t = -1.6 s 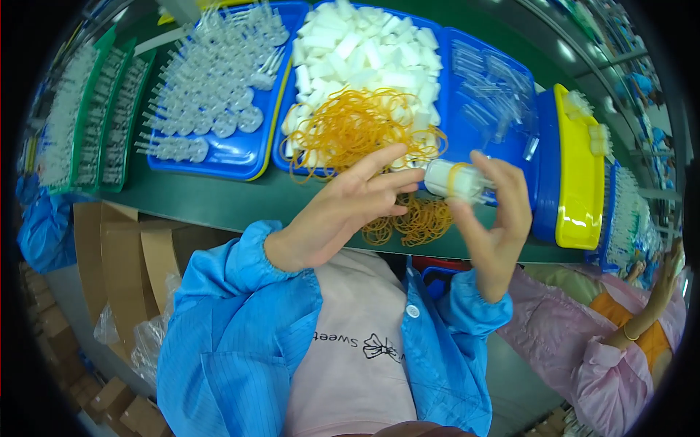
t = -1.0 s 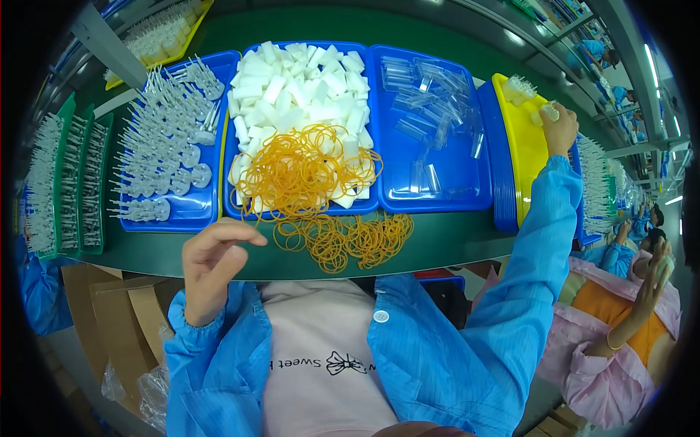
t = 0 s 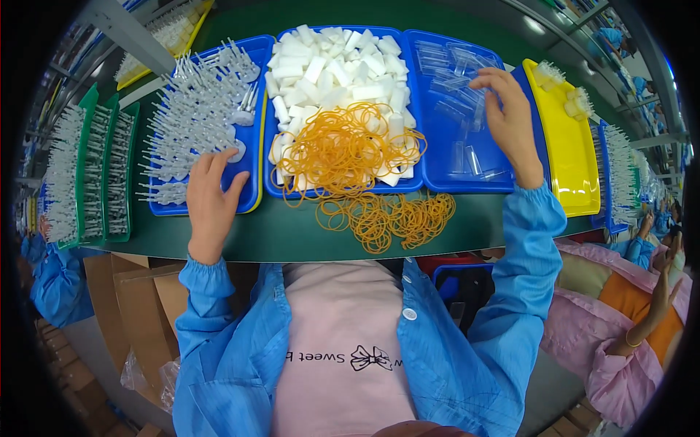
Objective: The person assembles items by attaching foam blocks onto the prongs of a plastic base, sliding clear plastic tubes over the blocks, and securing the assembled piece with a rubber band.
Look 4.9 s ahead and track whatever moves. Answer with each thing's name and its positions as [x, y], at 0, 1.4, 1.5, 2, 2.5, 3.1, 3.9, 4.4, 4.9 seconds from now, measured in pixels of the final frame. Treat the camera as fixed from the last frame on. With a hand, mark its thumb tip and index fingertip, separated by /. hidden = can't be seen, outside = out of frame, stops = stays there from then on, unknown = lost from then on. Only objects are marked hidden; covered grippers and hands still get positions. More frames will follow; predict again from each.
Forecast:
pronged plastic base: [233, 151] [263, 205] [293, 221] [328, 231] [327, 228] [294, 194] [325, 178] [310, 180] [273, 159]
white foam block: hidden [435, 135] [413, 149] [384, 179] [349, 220] [318, 176] hidden hidden hidden
white foam block: hidden hidden hidden hidden hidden [385, 65] [350, 112] [330, 163] hidden
left hand: [241, 174]/[235, 155] [266, 225]/[255, 204] [291, 240]/[283, 215] [326, 250]/[329, 228] [325, 244]/[320, 219] [291, 211]/[283, 186] [319, 195]/[327, 177] [317, 192]/[302, 155] [271, 172]/[257, 153]
right hand: [484, 92]/[481, 84] [442, 122]/[436, 111] [425, 140]/[418, 125] [396, 165]/[392, 153] [362, 206]/[363, 193] [377, 72]/[370, 58] [360, 88]/[344, 89] [337, 133]/[336, 129] [347, 90]/[328, 84]

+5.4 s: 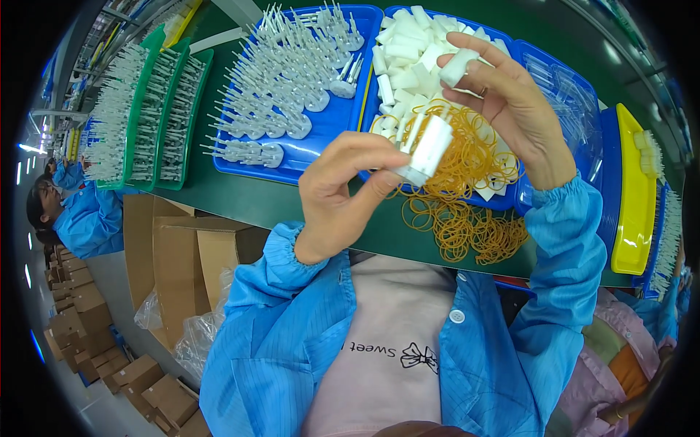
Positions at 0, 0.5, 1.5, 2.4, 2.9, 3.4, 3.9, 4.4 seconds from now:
pronged plastic base: [411, 168] [422, 177] [400, 162] [416, 167] [412, 173] [418, 207] [426, 187] [426, 188]
white foam block: [458, 68] [452, 106] hidden hidden hidden hidden hidden hidden
white foam block: hidden hidden hidden [438, 96] [455, 114] [453, 175] hidden hidden
left hand: [397, 175]/[400, 157] [407, 185]/[422, 174] [389, 171]/[387, 149] [399, 180]/[422, 163] [390, 195]/[423, 182] [401, 221]/[420, 215] [407, 190]/[414, 173] [408, 193]/[415, 176]
right hand: [471, 66]/[446, 41] [471, 94]/[441, 76] [457, 77]/[447, 67] [442, 76]/[420, 72] [466, 94]/[452, 81] [472, 146]/[471, 132] [495, 126]/[490, 106] [507, 144]/[510, 126]

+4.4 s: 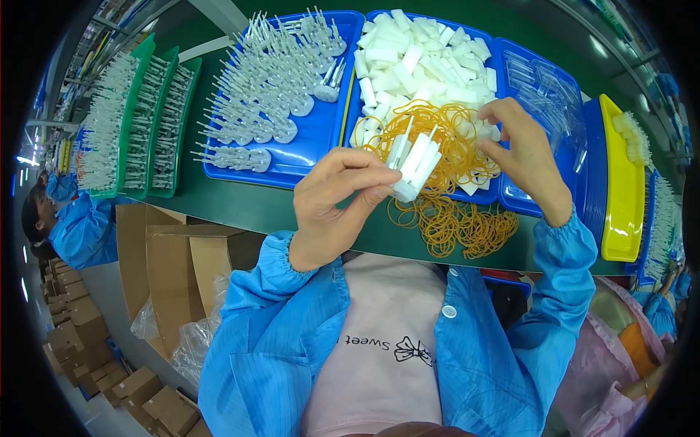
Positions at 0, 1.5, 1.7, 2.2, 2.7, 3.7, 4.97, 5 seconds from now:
pronged plastic base: [405, 184] [439, 231] [447, 222] [404, 191] [399, 194] [431, 210] [423, 213] [423, 213]
white foam block: [485, 130] [455, 218] hidden hidden hidden hidden hidden hidden
clear plastic tube: hidden hidden hidden hidden [523, 149] [526, 209] [488, 229] [488, 229]
left hand: [388, 190]/[394, 173] [425, 247]/[439, 231] [431, 249]/[431, 180] [390, 176]/[413, 153] [369, 164]/[417, 155] [441, 237]/[446, 177] [438, 247]/[436, 185] [437, 245]/[437, 185]
right hand: [486, 138]/[488, 120] [453, 207]/[452, 210] [454, 210]/[452, 208] [517, 159]/[529, 145] [534, 144]/[532, 117] [531, 223]/[548, 199] [490, 247]/[511, 216] [487, 247]/[509, 216]

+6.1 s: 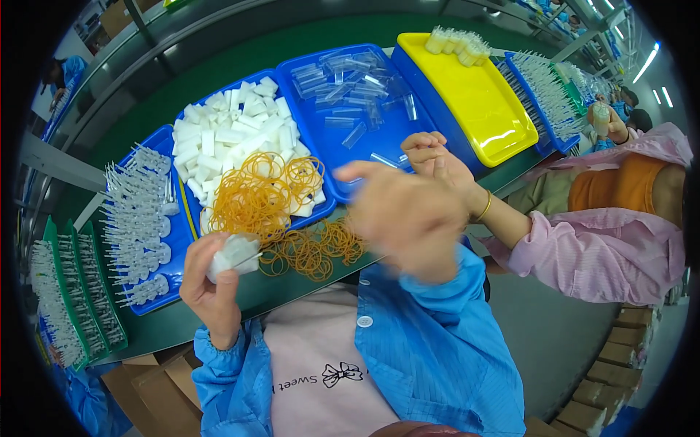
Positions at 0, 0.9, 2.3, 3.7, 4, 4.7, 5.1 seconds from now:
pronged plastic base: [233, 258] [237, 252] [234, 255] [355, 249] [407, 207] [402, 212] [402, 212]
rubber-banded foam and tube assembly: [600, 118] [600, 118] [600, 118] [429, 173] [470, 190] [390, 221] [314, 250]
left hand: [234, 268]/[220, 238] [233, 262]/[224, 233] [231, 267]/[223, 236] [358, 269]/[357, 224] [410, 224]/[417, 183] [386, 241]/[394, 183] [330, 270]/[326, 208]
right hand: [417, 221]/[401, 226] [554, 152]/[533, 194] [507, 106]/[490, 102] [431, 185]/[455, 122] [468, 208]/[500, 161] [445, 243]/[484, 175] [358, 333]/[396, 283]

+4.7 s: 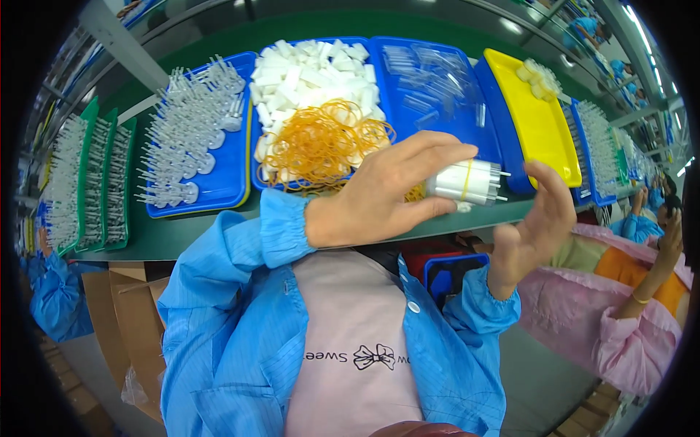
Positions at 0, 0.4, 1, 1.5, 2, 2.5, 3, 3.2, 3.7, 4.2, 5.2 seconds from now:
rubber-banded foam and tube assembly: [464, 180] [401, 182] [377, 183] [373, 195] [375, 200] [377, 201] [359, 200] [352, 200] [307, 214] [276, 221] [179, 172]
left hand: [444, 209]/[471, 153] [388, 216]/[404, 155] [373, 213]/[389, 164] [366, 228]/[378, 185] [374, 234]/[383, 187] [375, 234]/[386, 184] unknown
right hand: [505, 217]/[547, 171] [398, 284]/[444, 250] [377, 267]/[422, 252] [415, 244]/[430, 214] [408, 247]/[411, 202] [415, 234]/[405, 197] [451, 272]/[427, 294] [417, 298]/[409, 306] [396, 295]/[397, 294] [402, 265]/[407, 268] [405, 290]/[410, 288]

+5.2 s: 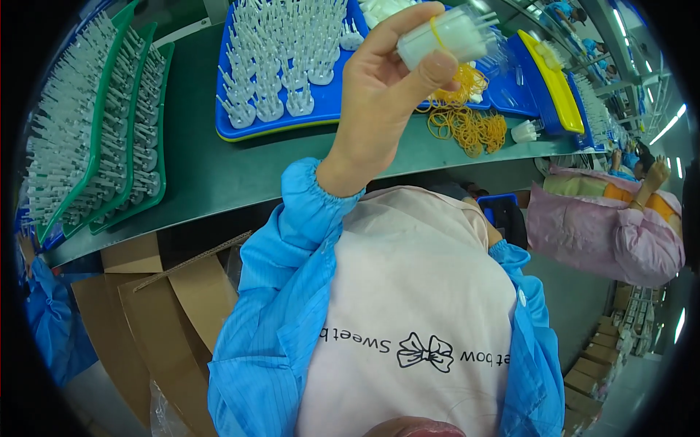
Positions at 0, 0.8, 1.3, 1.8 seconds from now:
rubber-banded foam and tube assembly: [442, 38] [406, 28] [440, 45] [461, 61]
left hand: [442, 58]/[431, 11] [414, 48]/[403, 3] [441, 57]/[434, 22] [462, 74]/[446, 35]
right hand: [458, 230]/[459, 229] [464, 212]/[462, 206] [459, 231]/[454, 223] [463, 246]/[456, 235]

